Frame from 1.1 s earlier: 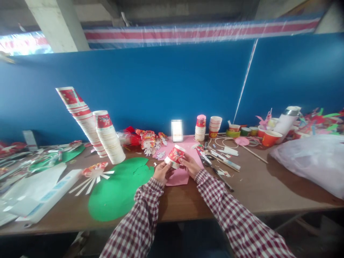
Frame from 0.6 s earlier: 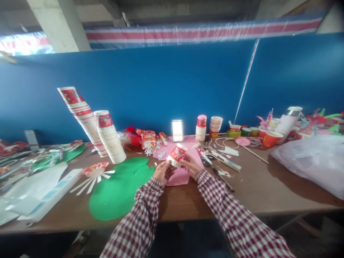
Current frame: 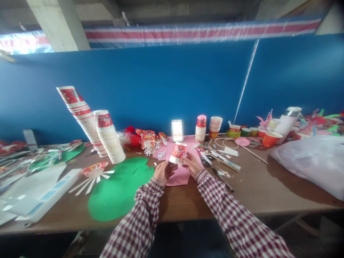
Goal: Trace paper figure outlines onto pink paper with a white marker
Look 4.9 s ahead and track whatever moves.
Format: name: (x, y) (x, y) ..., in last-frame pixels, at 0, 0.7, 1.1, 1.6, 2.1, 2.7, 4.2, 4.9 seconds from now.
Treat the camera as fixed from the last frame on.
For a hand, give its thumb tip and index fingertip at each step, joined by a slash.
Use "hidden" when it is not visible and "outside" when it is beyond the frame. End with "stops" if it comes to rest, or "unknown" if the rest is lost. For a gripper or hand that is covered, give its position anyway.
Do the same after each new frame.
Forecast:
red and white paper cup: (178, 153) (174, 158) (172, 158) (172, 159) (172, 159) stops
left hand: (168, 158)/(170, 162) (170, 160)/(171, 157) (169, 159)/(172, 158) (169, 160)/(171, 158) (167, 159)/(172, 157) (173, 165)/(167, 153) (174, 165)/(170, 154) (170, 160)/(169, 153)
right hand: (182, 156)/(181, 153) (180, 156)/(176, 156) (179, 159)/(177, 155) (178, 159)/(176, 156) (179, 158)/(177, 155) (175, 167)/(175, 156) (182, 164)/(180, 155) (182, 164)/(180, 155)

